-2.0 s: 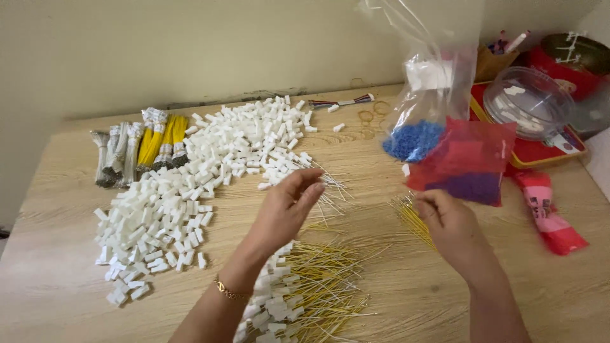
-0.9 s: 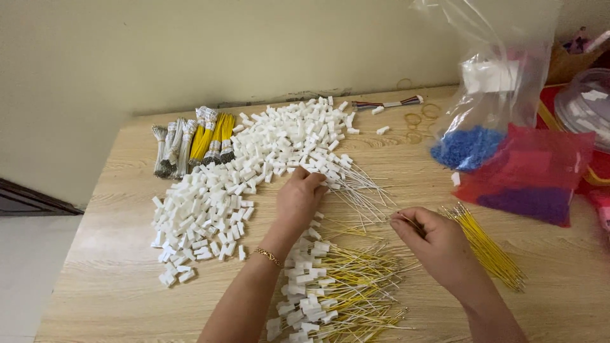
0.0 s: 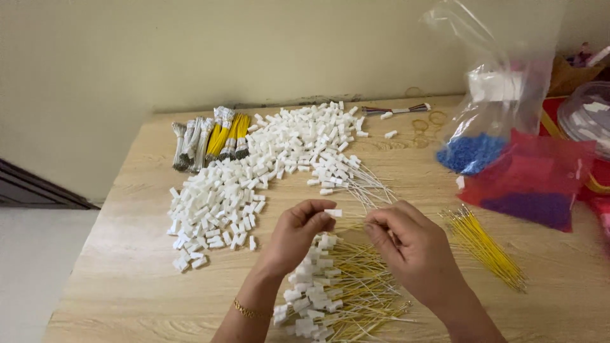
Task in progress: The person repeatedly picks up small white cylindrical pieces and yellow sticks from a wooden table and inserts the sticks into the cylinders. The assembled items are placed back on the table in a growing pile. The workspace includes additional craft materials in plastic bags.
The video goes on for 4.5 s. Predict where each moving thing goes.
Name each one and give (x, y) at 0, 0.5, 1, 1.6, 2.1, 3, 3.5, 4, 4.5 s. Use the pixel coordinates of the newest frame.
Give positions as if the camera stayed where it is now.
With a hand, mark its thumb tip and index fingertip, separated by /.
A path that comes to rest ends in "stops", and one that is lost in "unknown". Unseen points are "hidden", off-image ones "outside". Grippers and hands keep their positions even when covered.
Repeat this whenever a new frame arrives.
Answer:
white plastic connector with wire: (332, 213) (336, 233) (338, 239) (338, 238) (331, 237) hidden hidden hidden hidden
white plastic connector with wire: hidden (319, 219) (319, 219) (319, 219) (319, 219) (324, 224) (327, 228) (336, 235) (341, 239)
few thin yellow wires: (365, 219) (360, 232) (355, 236) (357, 236) (348, 238) (355, 230) (349, 232) (354, 238) (358, 240)
left hand: (326, 216)/(333, 207) (323, 226)/(339, 229) (324, 227)/(342, 238) (326, 226)/(338, 241) (322, 225)/(334, 242) (328, 203)/(319, 198) (328, 234)/(331, 226) (333, 238)/(338, 227) (333, 240)/(340, 233)
right hand: (368, 228)/(370, 220) (363, 235)/(367, 229) (359, 243)/(364, 239) (356, 244)/(359, 239) (344, 243)/(348, 240) (358, 232)/(365, 229) (355, 236)/(356, 229) (362, 244)/(364, 236) (358, 245)/(362, 236)

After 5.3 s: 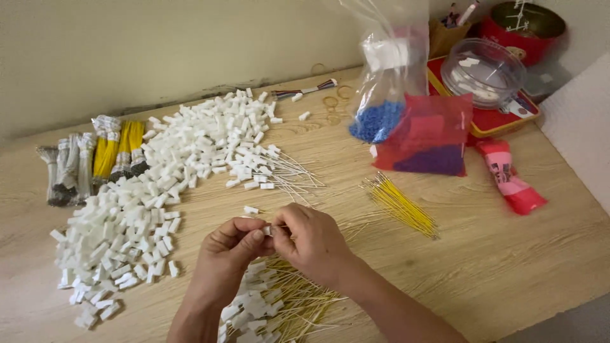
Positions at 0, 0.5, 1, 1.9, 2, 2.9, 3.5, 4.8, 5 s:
white plastic connector with wire: hidden hidden hidden hidden hidden (254, 210) (263, 229) stops
few thin yellow wires: hidden hidden (384, 188) (308, 217) (308, 213) (308, 206) (292, 219) (283, 228) (281, 228)
left hand: (256, 233)/(262, 226) (251, 249)/(251, 241) (252, 244)/(252, 234) (252, 199)/(261, 188) (244, 193)/(247, 183) (259, 215)/(257, 210) (263, 233)/(264, 223) (267, 235)/(266, 228) (266, 235)/(265, 229)
right hand: (274, 230)/(283, 225) (371, 208)/(383, 205) (380, 201)/(388, 201) (311, 229)/(311, 221) (313, 222)/(314, 218) (298, 214)/(296, 208) (289, 226)/(289, 217) (280, 235)/(284, 228) (277, 235)/(283, 232)

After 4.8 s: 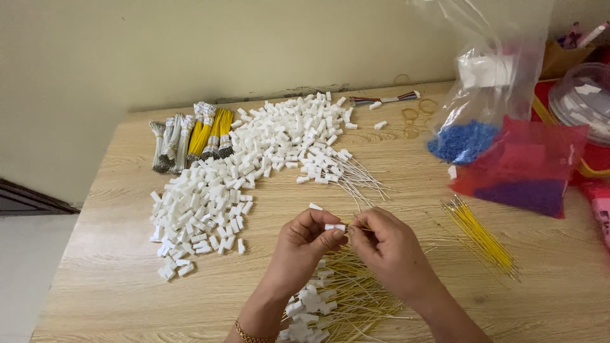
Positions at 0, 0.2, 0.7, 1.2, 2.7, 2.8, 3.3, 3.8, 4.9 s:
few thin yellow wires: (356, 228) (353, 228) (347, 235) (372, 212) (372, 219) (372, 218) (369, 220) (364, 221) (362, 215)
left hand: (337, 231)/(336, 224) (336, 231)/(335, 225) (328, 187)/(326, 175) (334, 179)/(332, 173) (347, 219)/(348, 215) (341, 215)/(345, 210) (337, 218)/(344, 213) (341, 220)/(348, 216) (317, 184)/(314, 179)
right hand: (353, 234)/(358, 228) (348, 234)/(354, 232) (350, 240)/(352, 237) (376, 215)/(378, 207) (364, 225)/(361, 217) (367, 225)/(364, 217) (363, 228)/(365, 222) (361, 228)/(364, 225) (362, 221)/(363, 214)

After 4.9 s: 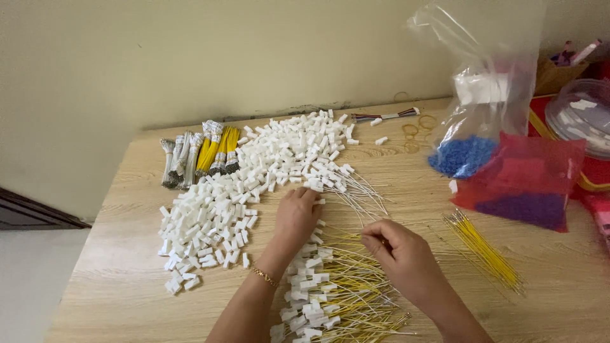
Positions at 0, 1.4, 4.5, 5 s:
white plastic connector with wire: hidden (333, 232) (603, 251) (603, 251)
few thin yellow wires: (363, 235) (364, 240) hidden (418, 272)
left hand: (319, 204)/(316, 198) (318, 225)/(337, 229) (348, 294)/(353, 285) (329, 190)/(335, 177)

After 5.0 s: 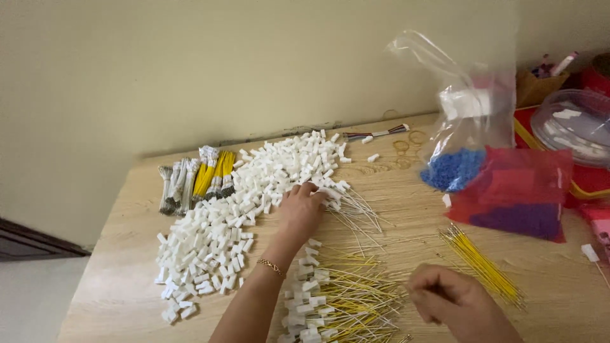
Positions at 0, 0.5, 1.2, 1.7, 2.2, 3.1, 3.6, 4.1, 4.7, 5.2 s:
white plastic connector with wire: hidden (317, 232) (316, 273) (322, 279) (323, 281) hidden hidden hidden hidden hidden
few thin yellow wires: (408, 287) (362, 250) (342, 273) (340, 281) (340, 285) hidden hidden hidden hidden hidden
few thin yellow wires: hidden hidden hidden hidden hidden hidden hidden (436, 237) (362, 261) (352, 268)
left hand: (320, 208)/(325, 195) (322, 239)/(319, 229) (313, 276)/(317, 265) (321, 283)/(323, 273) (324, 285)/(325, 276) (329, 215)/(337, 210) (332, 215)/(332, 207) (332, 216)/(333, 212) (335, 271)/(334, 262) (336, 269)/(339, 267)
right hand: (417, 299)/(415, 291) (366, 259)/(364, 255) (346, 280)/(346, 273) (340, 286)/(346, 286) (339, 288)/(343, 283) (447, 265)/(454, 261) (444, 268)/(451, 269) (445, 250)/(448, 245) (363, 268)/(363, 265) (354, 273)/(354, 267)

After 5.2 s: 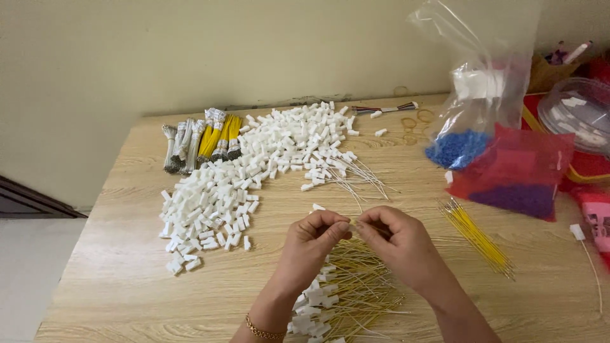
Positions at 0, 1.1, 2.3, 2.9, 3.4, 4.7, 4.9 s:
white plastic connector with wire: hidden hidden hidden hidden (307, 196) (333, 228) (337, 228)
few thin yellow wires: (359, 225) (359, 228) (353, 227) (357, 221) (347, 217) (356, 227) (355, 230)
left hand: (343, 226)/(346, 225) (334, 228)/(341, 226) (317, 188)/(316, 180) (322, 186)/(321, 180) (309, 201)/(311, 196) (321, 218)/(325, 211) (326, 219)/(331, 212)

